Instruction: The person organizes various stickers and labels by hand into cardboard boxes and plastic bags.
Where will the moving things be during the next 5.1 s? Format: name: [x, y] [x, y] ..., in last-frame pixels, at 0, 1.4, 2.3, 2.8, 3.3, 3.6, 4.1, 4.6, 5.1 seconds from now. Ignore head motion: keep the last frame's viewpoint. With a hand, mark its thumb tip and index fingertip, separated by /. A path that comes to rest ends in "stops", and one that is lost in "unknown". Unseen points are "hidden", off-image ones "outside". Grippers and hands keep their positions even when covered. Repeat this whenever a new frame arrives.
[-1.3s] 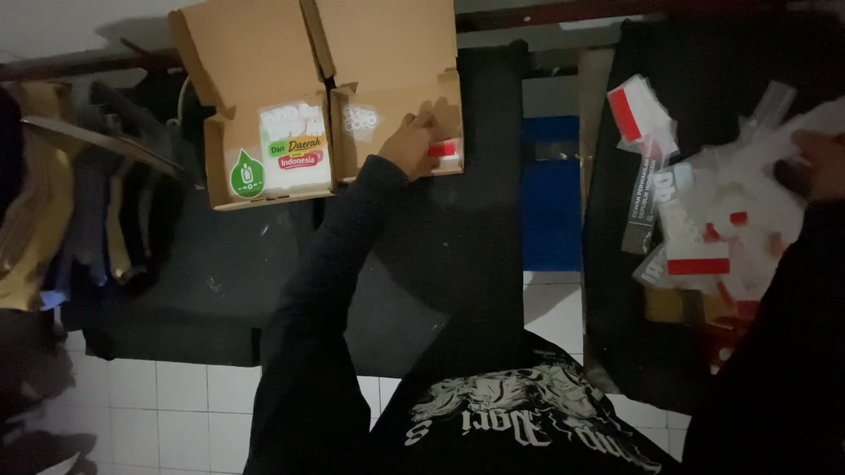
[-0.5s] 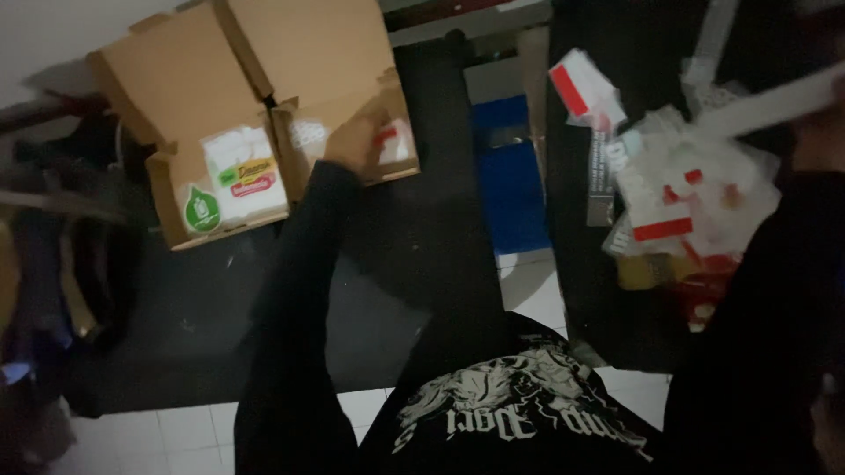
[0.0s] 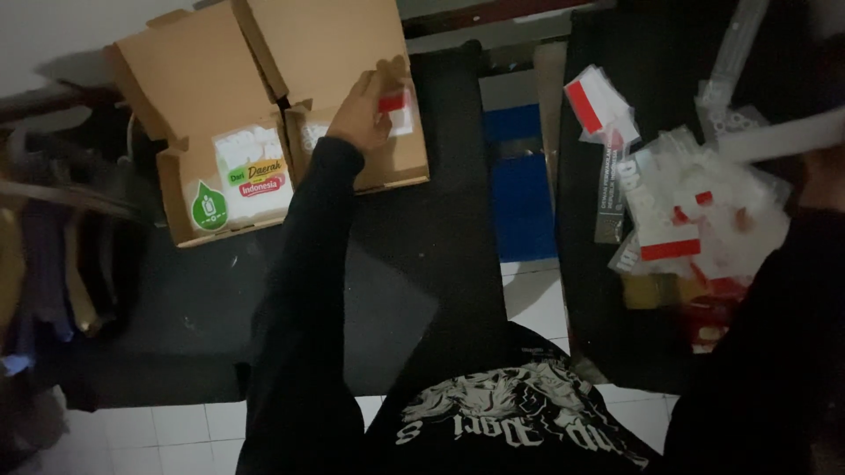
long white sticker strips: [786, 137] [382, 169] [370, 175] [370, 175] [370, 175] [370, 175] [370, 175] hidden hidden
long clear logo sticker strip: [733, 53] [733, 53] [733, 53] [730, 29] [352, 136] [357, 167] [366, 174] [387, 174] [387, 174]
left hand: [388, 115]/[382, 59] [360, 192]/[360, 151] [376, 176]/[373, 161] [399, 223]/[400, 215] [408, 234]/[393, 214] [409, 234]/[395, 214] [408, 236]/[393, 217] [403, 231]/[391, 215] [400, 229]/[388, 212]
right hand: [790, 131]/[792, 136] [421, 164]/[405, 137] [564, 86]/[565, 76] [728, 49]/[746, 44] [384, 142]/[372, 137] [383, 162]/[370, 158] [394, 161]/[393, 163] [641, 187]/[647, 176] [734, 229]/[761, 205]

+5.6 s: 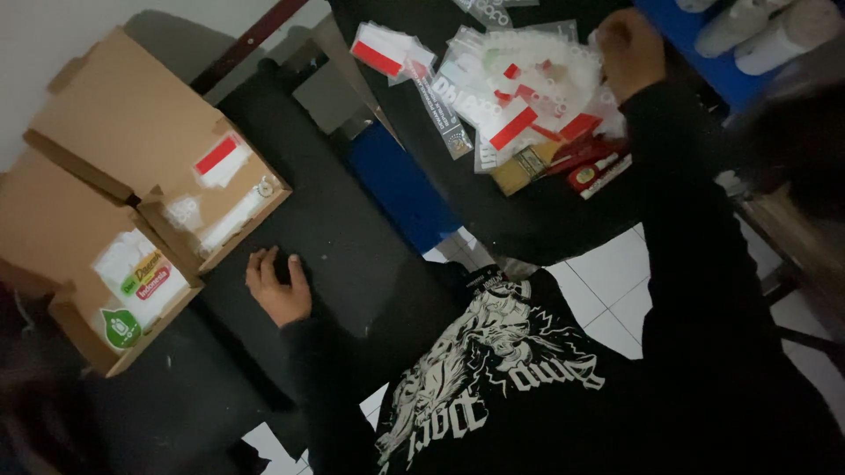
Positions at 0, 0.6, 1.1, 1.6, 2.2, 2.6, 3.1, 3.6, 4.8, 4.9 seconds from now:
small clear stickers with white letters: [601, 55] [388, 230] [394, 232] [423, 256] [417, 259] [417, 256] [418, 257] [420, 256] [311, 330] [309, 329]
small clear Oppo sticker: hidden [621, 136] [621, 136] [622, 147] [633, 68] [597, 55] hidden hidden [334, 274] [330, 271]
left hand: [293, 257]/[275, 248] [406, 239]/[432, 229] [400, 241]/[389, 226] [416, 259]/[408, 243] [414, 261]/[393, 237] [410, 256]/[400, 239] [413, 255]/[403, 236] [413, 256]/[404, 238] [304, 339]/[300, 334] [302, 339]/[298, 334]
right hand: [610, 36]/[605, 33] [401, 221]/[403, 210] [402, 242]/[395, 233] [595, 148]/[599, 131] [633, 54]/[638, 39] [587, 63]/[599, 47] [604, 31]/[602, 29] [609, 36]/[609, 25] [350, 270]/[343, 266] [347, 262]/[339, 257]

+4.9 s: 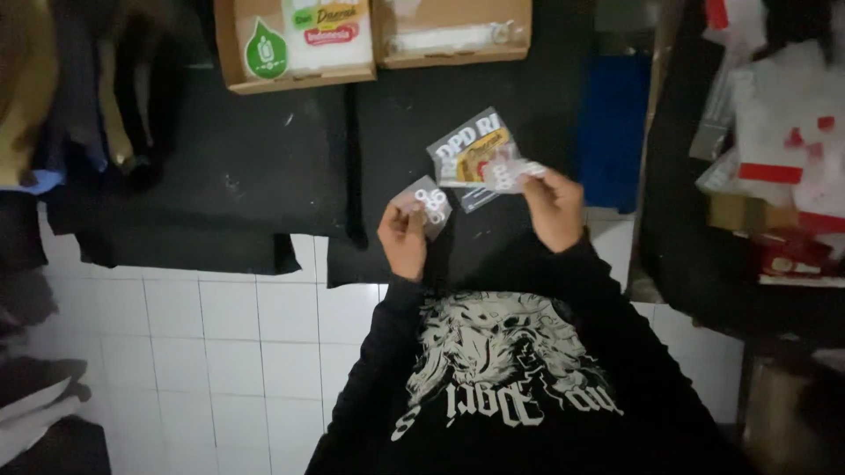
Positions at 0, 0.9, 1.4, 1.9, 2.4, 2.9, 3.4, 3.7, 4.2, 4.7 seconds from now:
small clear stickers with white letters: [426, 205] [408, 134] outside [412, 1] stops
small clear Oppo sticker: [515, 174] [427, 119] outside outside outside outside outside hidden hidden hidden
colorful DPD RI sticker: [473, 152] [462, 135] [462, 135] [462, 135] [488, 149] [492, 154] [454, 107] [311, 17] [304, 22] [341, 42]
left hand: [417, 209]/[416, 201] [395, 127]/[417, 127] [414, 129]/[422, 126] [424, 142]/[427, 136] [471, 178]/[448, 128] [476, 174]/[455, 126] [409, 122]/[400, 101] [275, 44]/[272, 38] [287, 33]/[258, 15] [471, 182]/[476, 177]
right hand: [525, 177]/[520, 166] [425, 134]/[425, 127] outside [486, 170]/[519, 109] [499, 174]/[544, 159] [498, 182]/[536, 154] [481, 128]/[487, 110] [446, 126]/[453, 96] [662, 193]/[664, 182] [792, 149]/[830, 151]

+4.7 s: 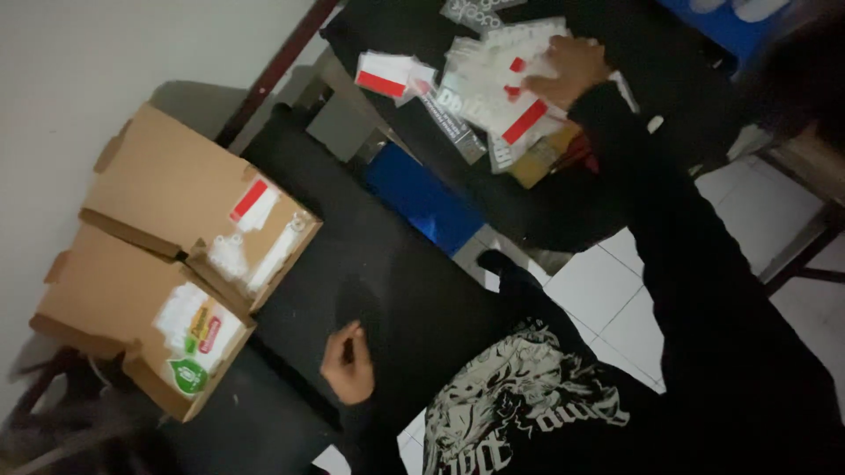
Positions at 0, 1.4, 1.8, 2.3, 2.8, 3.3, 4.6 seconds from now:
bunch of flag and logo stickers: [535, 108] [413, 241] [368, 336] [354, 341] [332, 329] [335, 317] [322, 328]
red and white flag sticker: hidden [399, 250] [377, 289] [354, 329] [326, 231] [267, 195] [267, 195]
clear sticker with white logo: hidden hidden hidden [378, 355] [348, 339] [346, 327] [288, 259]
left hand: [355, 329]/[354, 323] [368, 303]/[391, 265] [355, 334]/[358, 316] [369, 338]/[352, 325] [342, 326]/[333, 321] [345, 316]/[334, 310] [321, 332]/[328, 315]
right hand: [530, 85]/[553, 60] [406, 224]/[399, 213] [359, 322]/[350, 312] [346, 333]/[329, 308] [333, 208]/[332, 192] [281, 166]/[284, 162] [299, 233]/[305, 222]

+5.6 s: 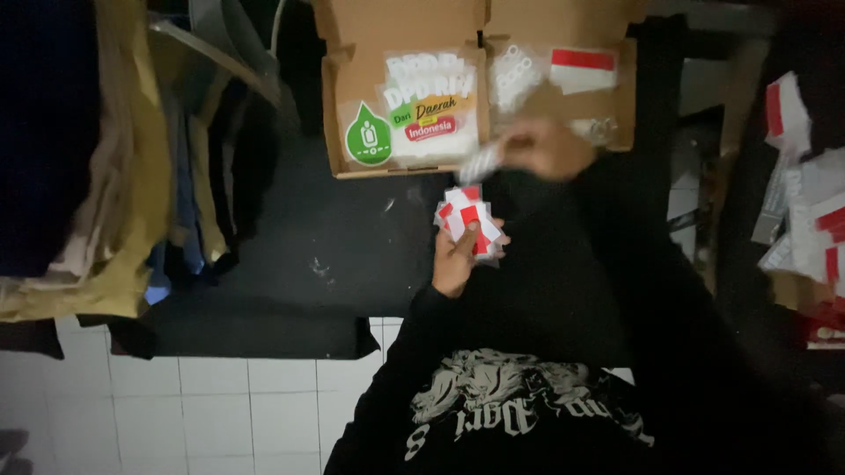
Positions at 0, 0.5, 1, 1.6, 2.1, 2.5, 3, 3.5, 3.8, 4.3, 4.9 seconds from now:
bunch of flag and logo stickers: [469, 223] [467, 225] [475, 222] [473, 230] [480, 233] [462, 225] [464, 224] [450, 215] [446, 221] [445, 220] [457, 220]
small clear logo label: [481, 164] [521, 79] stops
red and white flag sticker: hidden hidden [501, 214] [578, 73] [583, 71] hidden hidden hidden hidden hidden hidden
red and white flag sticker: hidden hidden hidden [489, 230] [500, 233] [584, 75] [589, 71] [589, 71] [589, 71] hidden hidden
red and white flag sticker: hidden hidden hidden hidden hidden hidden [502, 227] [508, 243] [545, 140] [585, 71] hidden
red and white flag sticker: hidden hidden hidden hidden hidden hidden hidden hidden [492, 229] [501, 227] [597, 72]
left hand: [474, 222]/[487, 215] [477, 226]/[481, 213] [488, 232]/[485, 213] [487, 239]/[483, 223] [497, 245]/[492, 230] [466, 229]/[481, 226] [487, 236]/[482, 221] [462, 235]/[459, 210] [467, 229]/[457, 214] [472, 226]/[466, 220] [476, 227]/[475, 218]
right hand: [505, 158]/[499, 152] [507, 156]/[508, 138] [513, 204]/[510, 199] [584, 110]/[564, 102] [521, 178]/[514, 157] [605, 85]/[614, 85] [516, 221]/[514, 220] [520, 227]/[514, 233] [554, 150]/[551, 155] [509, 232]/[500, 220] [495, 220]/[491, 208]

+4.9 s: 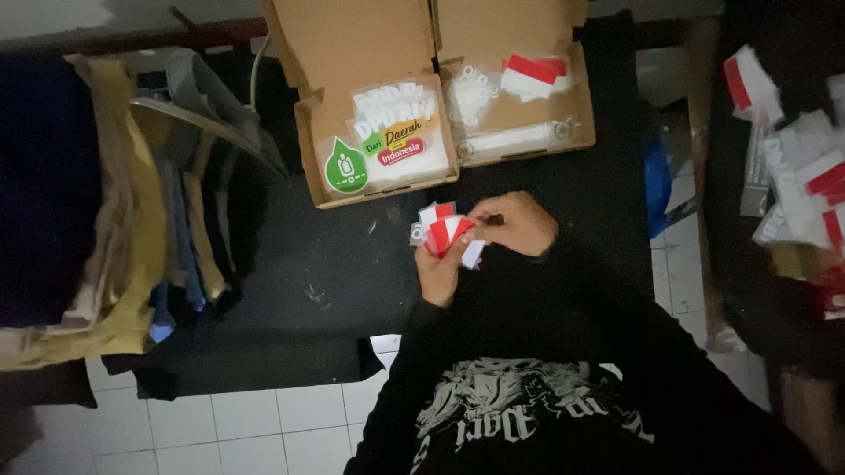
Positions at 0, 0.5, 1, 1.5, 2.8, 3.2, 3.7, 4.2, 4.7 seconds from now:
bunch of flag and logo stickers: [445, 232] [442, 233] [439, 233] [439, 234] [423, 219] [433, 216] [423, 215] [419, 211] [457, 98]
red and white flag sticker: hidden [458, 237] [514, 102] [514, 102] hidden hidden hidden hidden hidden
red and white flag sticker: hidden hidden [448, 244] [528, 110] [526, 105] [518, 90] [510, 70] [504, 71] [528, 79]
left hand: [463, 237]/[463, 228] [453, 236]/[458, 230] [439, 236]/[455, 232] [438, 236]/[456, 234] [440, 226]/[451, 230] [450, 221]/[458, 220] [440, 219]/[446, 217] [436, 218]/[442, 214] [454, 130]/[445, 90]
right hand: [478, 227]/[474, 216] [530, 151]/[532, 149] [555, 115]/[557, 141] [536, 131]/[541, 136] [550, 122]/[557, 118] [539, 60]/[543, 37] [511, 104]/[499, 66] [522, 96]/[505, 80] [554, 140]/[553, 106]

